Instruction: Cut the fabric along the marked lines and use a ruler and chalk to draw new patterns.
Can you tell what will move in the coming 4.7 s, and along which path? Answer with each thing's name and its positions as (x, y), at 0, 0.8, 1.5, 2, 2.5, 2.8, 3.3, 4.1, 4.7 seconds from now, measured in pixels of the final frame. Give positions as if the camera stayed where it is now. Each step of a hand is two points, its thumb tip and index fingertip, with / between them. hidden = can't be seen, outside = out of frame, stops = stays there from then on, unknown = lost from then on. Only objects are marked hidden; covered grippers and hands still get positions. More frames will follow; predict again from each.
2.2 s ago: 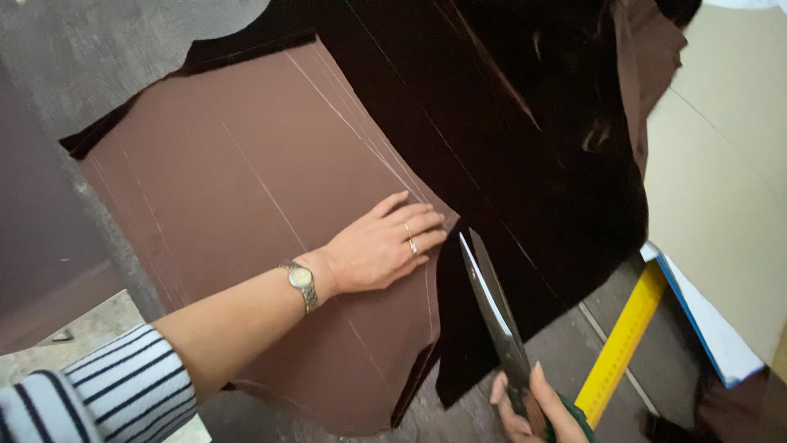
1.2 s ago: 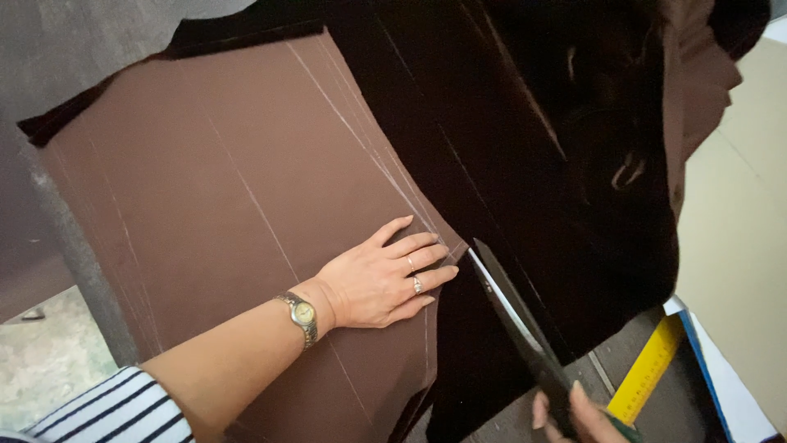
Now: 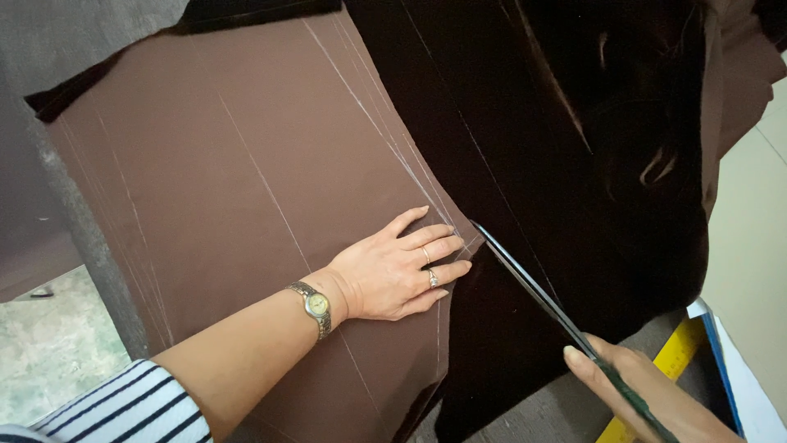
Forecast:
large tailor's scissors with green handles: (571, 332) (552, 317) (527, 294) (516, 276) (501, 271) (483, 246) (474, 243) (452, 202) (444, 186)
left hand: (445, 295)/(468, 267) (443, 296)/(466, 268) (441, 298)/(463, 267) (441, 290)/(452, 262) (428, 271)/(434, 235) (349, 122)/(360, 82) (347, 117)/(369, 81) (346, 114)/(366, 76) (347, 109)/(362, 68)
right hand: (561, 346)/(565, 382) (537, 322)/(563, 359) (512, 301)/(532, 336) (497, 277)/(518, 314) (487, 280)/(509, 311) (461, 253)/(486, 287) (455, 244)/(461, 286) (436, 207)/(449, 250) (425, 183)/(443, 226)

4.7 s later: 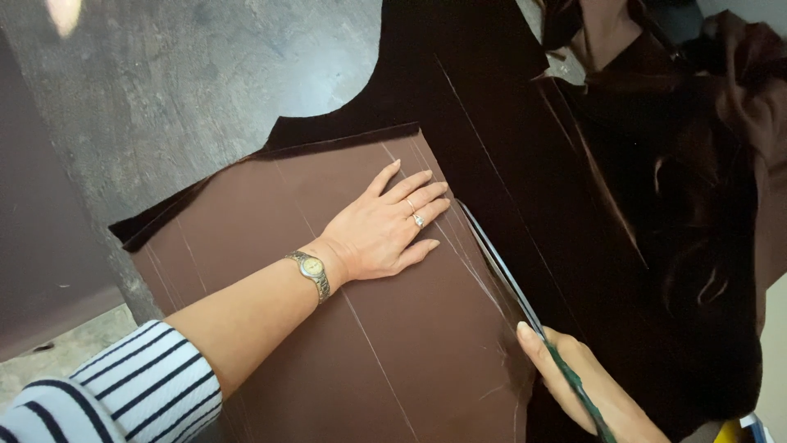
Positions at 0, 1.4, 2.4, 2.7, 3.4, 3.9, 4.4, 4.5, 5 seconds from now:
large tailor's scissors with green handles: (536, 325) (501, 269) (475, 231) (471, 224) (462, 212) (445, 189) (459, 176) (464, 171) (456, 136)
left hand: (437, 244)/(447, 200) (400, 185)/(406, 136) (388, 161)/(393, 111) stops
right hand: (519, 322)/(538, 365) (488, 277)/(504, 322) (457, 237)/(480, 280) (454, 228)/(478, 272) (445, 213)/(463, 253) (425, 188)/(433, 231) (442, 179)/(467, 221) (450, 173)/(468, 215) (435, 139)/(467, 181)

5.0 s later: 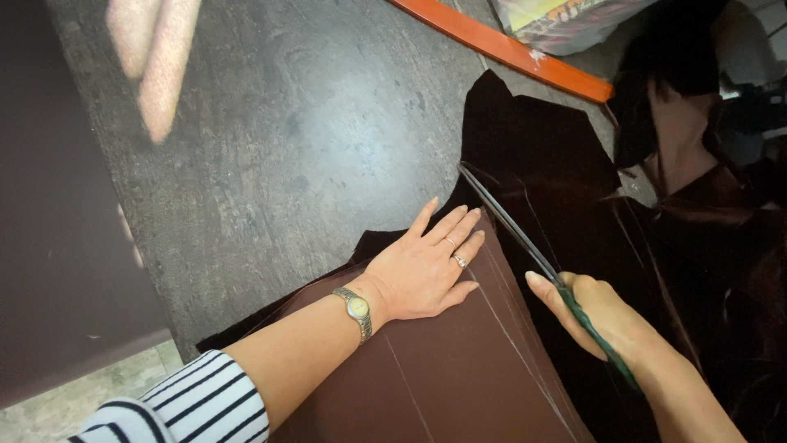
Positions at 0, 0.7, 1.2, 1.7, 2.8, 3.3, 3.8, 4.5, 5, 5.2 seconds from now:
large tailor's scissors with green handles: (551, 273) (593, 387) (483, 431) (358, 339) (244, 335) hidden hidden (251, 332) (230, 325) (220, 320)
left hand: (477, 289)/(483, 234) (473, 281)/(483, 233) (434, 253)/(464, 245) (413, 241)/(439, 240) (362, 247)/(364, 244) (358, 259)/(367, 245) (352, 246)/(355, 244) (358, 238)/(351, 249) (356, 240)/(351, 253) (359, 241)/(357, 256)
right hand: (529, 274)/(561, 319) (564, 378)/(558, 414) (472, 415)/(439, 439) (373, 332)/(327, 330) (240, 347)/(197, 329) unknown

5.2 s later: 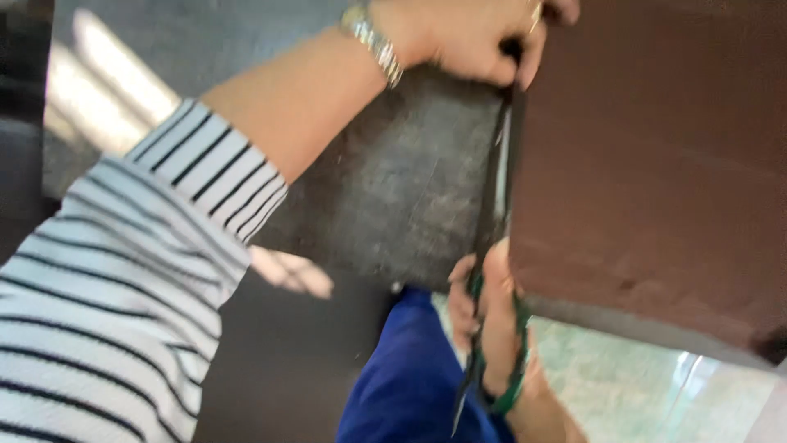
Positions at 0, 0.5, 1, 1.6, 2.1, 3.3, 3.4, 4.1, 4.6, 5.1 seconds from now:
large tailor's scissors with green handles: (493, 240) (491, 243) (493, 240) (494, 241) (494, 238) (494, 229) (495, 229) (492, 226) (492, 226) (490, 218)
left hand: (506, 73)/(519, 87) (498, 93)/(512, 95) (497, 81)/(516, 82) (493, 78)/(514, 84) (497, 84)/(517, 81) (505, 59)/(522, 76) (503, 58)/(523, 75) (509, 58)/(530, 66) (511, 55)/(534, 59) (509, 55)/(534, 59)
right hand: (506, 248)/(455, 274) (504, 247)/(452, 271) (502, 246)/(451, 276) (505, 249)/(453, 273) (497, 243)/(466, 291) (493, 229)/(464, 280) (494, 227)/(465, 283) (494, 226)/(459, 272) (498, 222)/(459, 271) (489, 213)/(460, 266)

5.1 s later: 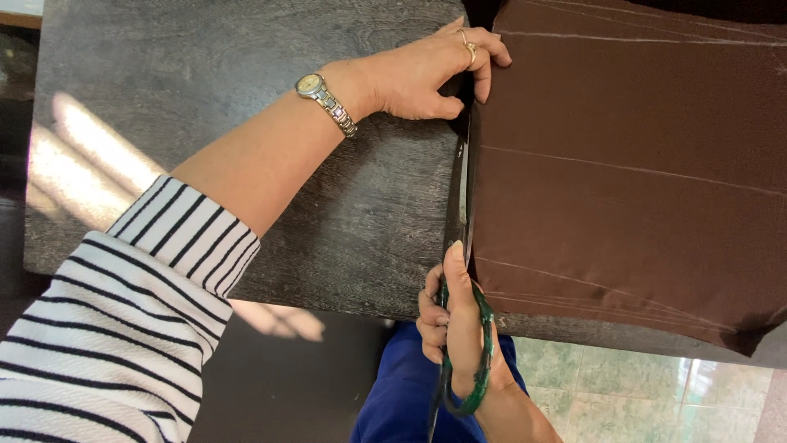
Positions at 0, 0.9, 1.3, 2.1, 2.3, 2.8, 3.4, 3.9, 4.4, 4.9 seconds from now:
large tailor's scissors with green handles: (456, 249) (452, 241) (452, 241) (455, 227) (454, 226) (453, 223) (460, 210) (461, 206) (463, 200) (465, 192)
left hand: (455, 103)/(477, 106) (459, 98)/(498, 86) (461, 76)/(488, 72) (466, 97)/(489, 71) (460, 100)/(489, 70) (460, 100)/(489, 69) (458, 98)/(504, 27) (459, 98)/(503, 29) (461, 97)/(508, 16) (473, 44)/(497, 31)
right hand: (454, 245)/(435, 296) (453, 234)/(428, 283) (453, 230)/(426, 278) (455, 220)/(422, 261) (454, 221)/(415, 261) (453, 216)/(428, 267) (462, 199)/(436, 249) (460, 196)/(441, 251) (464, 187)/(444, 244) (467, 181)/(440, 236)

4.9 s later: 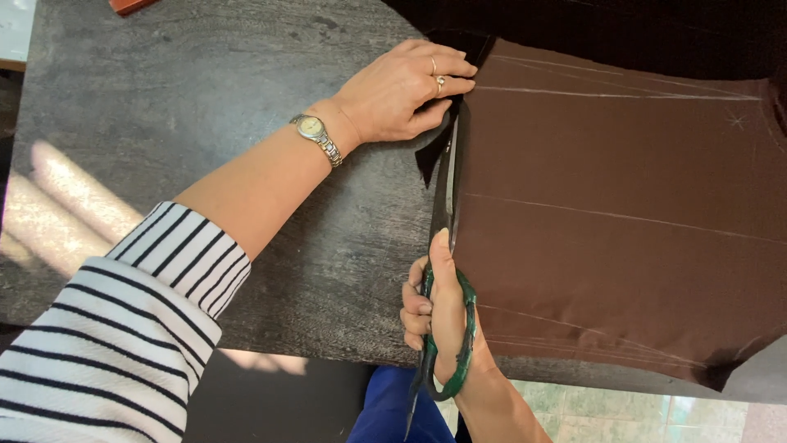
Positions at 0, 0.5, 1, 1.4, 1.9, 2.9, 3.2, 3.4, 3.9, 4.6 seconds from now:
large tailor's scissors with green handles: (441, 242) (444, 237) (446, 232) (448, 222) (447, 220) (450, 212) (451, 210) (452, 202) (452, 196) (456, 184)
left hand: (448, 100)/(470, 87) (448, 103)/(471, 85) (444, 94)/(472, 79) (443, 89)/(470, 75) (455, 76)/(478, 63) (455, 75)/(480, 56) (454, 64)/(480, 50) (452, 58)/(475, 40) (454, 64)/(475, 39) (455, 64)/(475, 42)
right hand: (444, 233)/(419, 285) (450, 226)/(419, 276) (452, 220)/(425, 274) (452, 207)/(429, 263) (448, 208)/(428, 264) (452, 198)/(432, 255) (456, 195)/(429, 252) (461, 186)/(430, 242) (462, 181)/(430, 237) (462, 167)/(439, 226)

